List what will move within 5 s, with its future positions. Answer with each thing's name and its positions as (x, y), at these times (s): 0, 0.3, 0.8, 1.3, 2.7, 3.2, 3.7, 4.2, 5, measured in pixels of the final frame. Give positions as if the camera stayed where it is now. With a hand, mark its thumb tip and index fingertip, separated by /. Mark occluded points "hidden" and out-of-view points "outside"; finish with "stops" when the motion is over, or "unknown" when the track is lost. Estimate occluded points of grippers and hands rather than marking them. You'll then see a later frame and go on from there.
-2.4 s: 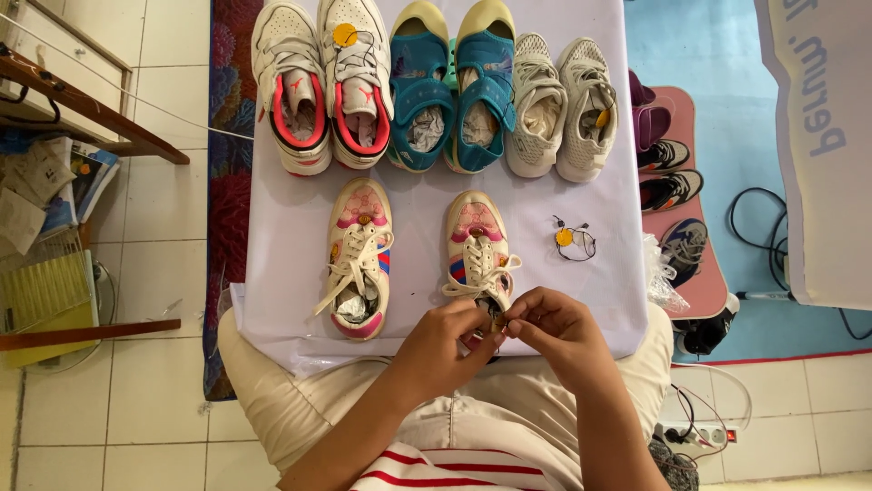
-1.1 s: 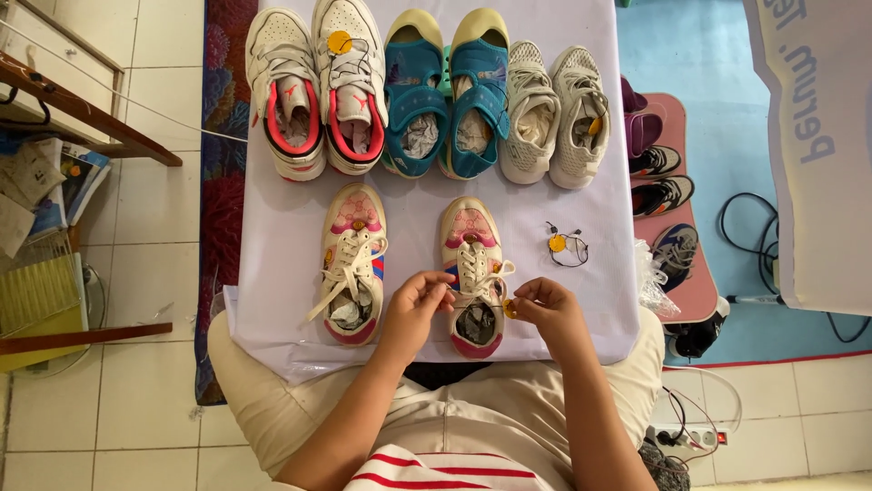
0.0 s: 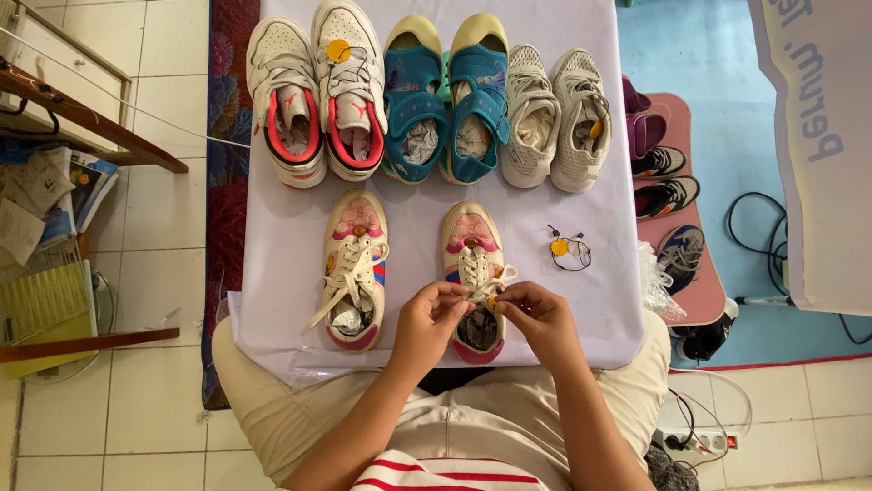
left hand: (465, 302)/(469, 292) (466, 297)/(472, 287) (457, 311)/(460, 298) (453, 313)/(456, 310) (464, 304)/(466, 306) (471, 305)/(469, 310) (473, 309)/(471, 310) (474, 301)/(473, 303) (478, 299)/(478, 298)

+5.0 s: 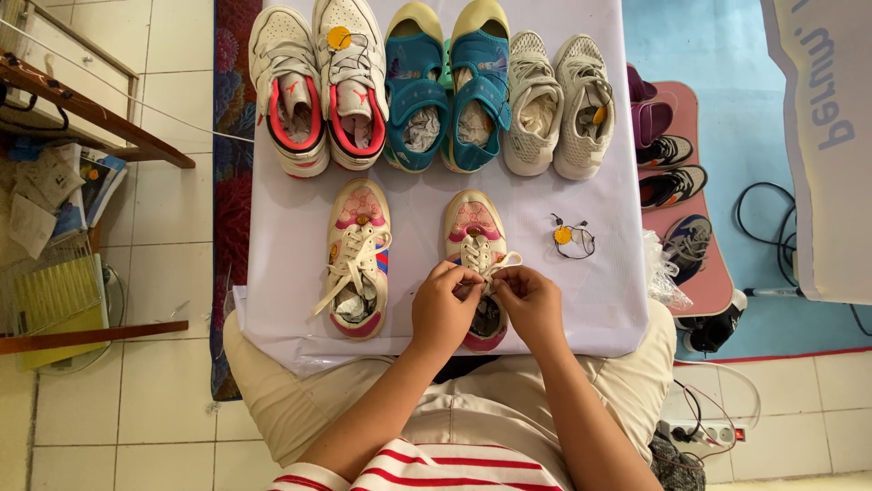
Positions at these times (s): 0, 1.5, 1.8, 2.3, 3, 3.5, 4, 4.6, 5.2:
yellow tag on black cord: hidden hidden hidden (494, 285) (567, 275) (550, 277) (546, 282) (535, 296) (513, 309)
left hand: (480, 287)/(479, 286) (467, 291)/(464, 296) (475, 296)/(473, 299) (488, 304)/(482, 300) (459, 332)/(446, 319) (455, 317)/(449, 274) (439, 300)/(470, 244) (487, 303)/(494, 281) (500, 302)/(508, 286)
right hand: (500, 285)/(496, 280) (494, 294)/(488, 289) (489, 299)/(482, 292) (498, 300)/(492, 298) (599, 269)/(597, 266) (577, 278)/(573, 276) (562, 283)/(559, 280) (542, 288)/(538, 286) (514, 299)/(512, 296)

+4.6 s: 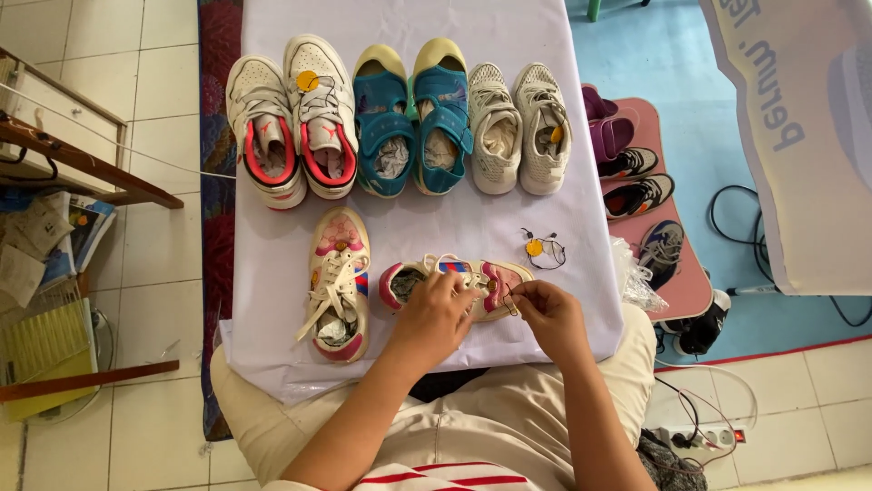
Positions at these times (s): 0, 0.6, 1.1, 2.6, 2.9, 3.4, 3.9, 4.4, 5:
yellow tag on black cord: (512, 308) (490, 322) (485, 319) (472, 328) stops
left hand: (466, 319)/(471, 297) (476, 316)/(483, 300) (475, 318)/(475, 315) (460, 295)/(457, 294) (461, 281)/(461, 281) (464, 284)/(464, 283) (462, 273)/(465, 276) (463, 272)/(467, 280) (468, 282)/(468, 285)
right hand: (518, 301)/(515, 299) (491, 313)/(489, 310) (494, 322)/(488, 310) (497, 309)/(498, 304) (495, 304)/(495, 301) stops

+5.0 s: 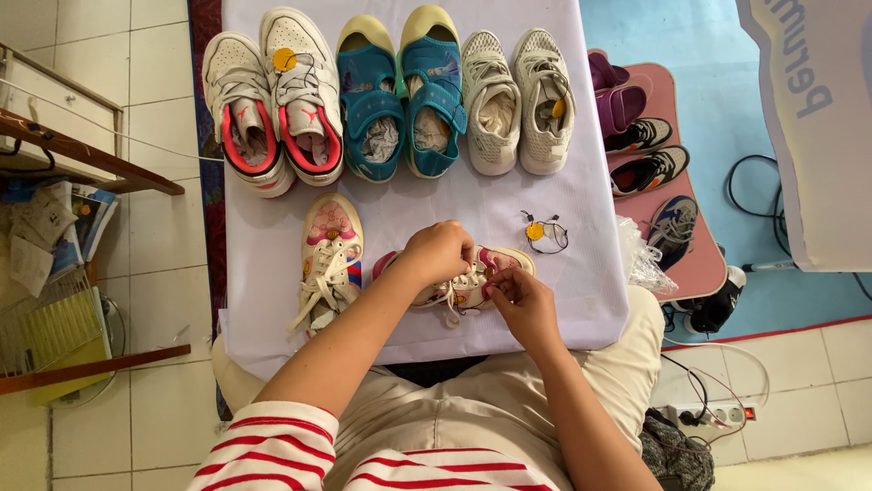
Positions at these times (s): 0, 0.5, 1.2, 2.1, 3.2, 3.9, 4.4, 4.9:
yellow tag on black cord: (469, 310) (470, 309) (458, 296) (447, 316) (440, 323) (439, 322) (458, 298) (458, 298)
left hand: (463, 268)/(464, 271) (461, 263)/(457, 264) (398, 294)/(398, 292) (413, 289)/(413, 288) (417, 278)/(424, 278) (421, 277)/(425, 278) (451, 274)/(449, 274) (464, 276)/(461, 276)
right hand: (492, 289)/(491, 282) (496, 290)/(500, 275) (498, 292)/(500, 279) (464, 320)/(462, 308) (449, 327)/(444, 288) (452, 328)/(444, 288) (493, 309)/(494, 275) (494, 309)/(496, 276)

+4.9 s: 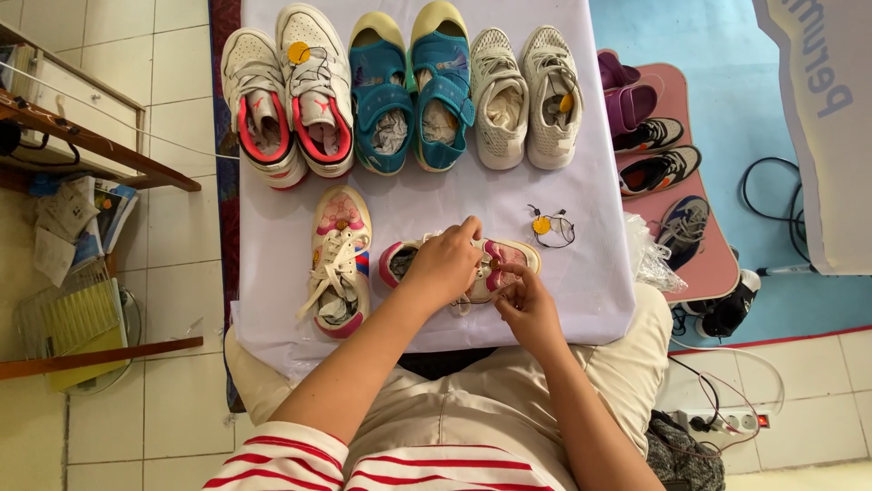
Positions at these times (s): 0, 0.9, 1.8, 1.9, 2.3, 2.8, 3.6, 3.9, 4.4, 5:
right hand: (499, 301)/(503, 269) (497, 301)/(503, 268) (486, 309)/(487, 270) (483, 306)/(486, 268) (477, 307)/(482, 269) (477, 306)/(483, 268) (478, 304)/(485, 269) (491, 296)/(487, 273) (489, 276)/(487, 272) (483, 274)/(484, 271)

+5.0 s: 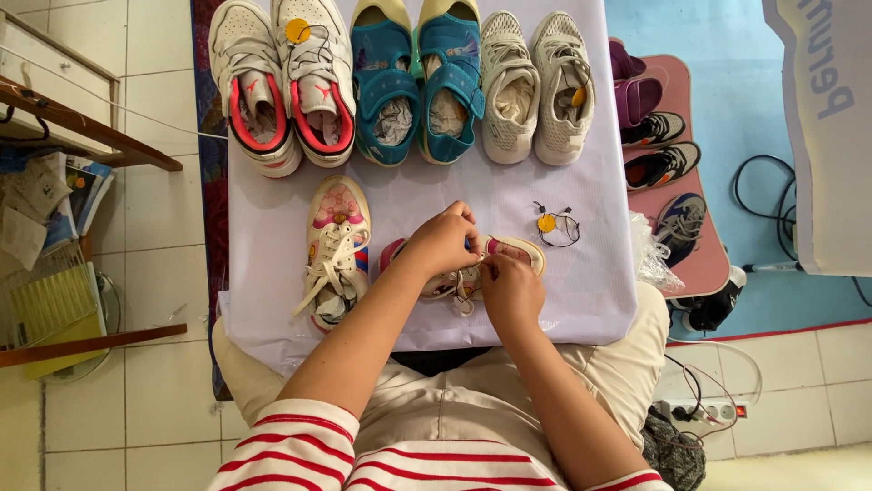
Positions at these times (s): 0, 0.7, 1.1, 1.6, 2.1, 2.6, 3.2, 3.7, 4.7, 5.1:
yellow tag on black cord: (467, 291) hidden hidden hidden (480, 297) (479, 300) (489, 298) (490, 300) (496, 296) (495, 294)
left hand: (473, 256)/(474, 259) (474, 256)/(476, 257) (456, 252)/(461, 239) (484, 303)/(456, 286) (486, 313)/(469, 301) (477, 308)/(470, 306) (477, 311)/(473, 316) (497, 276)/(505, 271) (491, 253)/(494, 251) (489, 255)/(493, 253)
right hand: (484, 271)/(485, 268) (484, 265)/(485, 268) (488, 268)/(492, 266) (505, 274)/(507, 272) (516, 277)/(514, 277) (517, 280)/(515, 281) (510, 285)/(508, 285) (511, 286)/(509, 285) (501, 274)/(505, 260) (494, 284)/(494, 273)

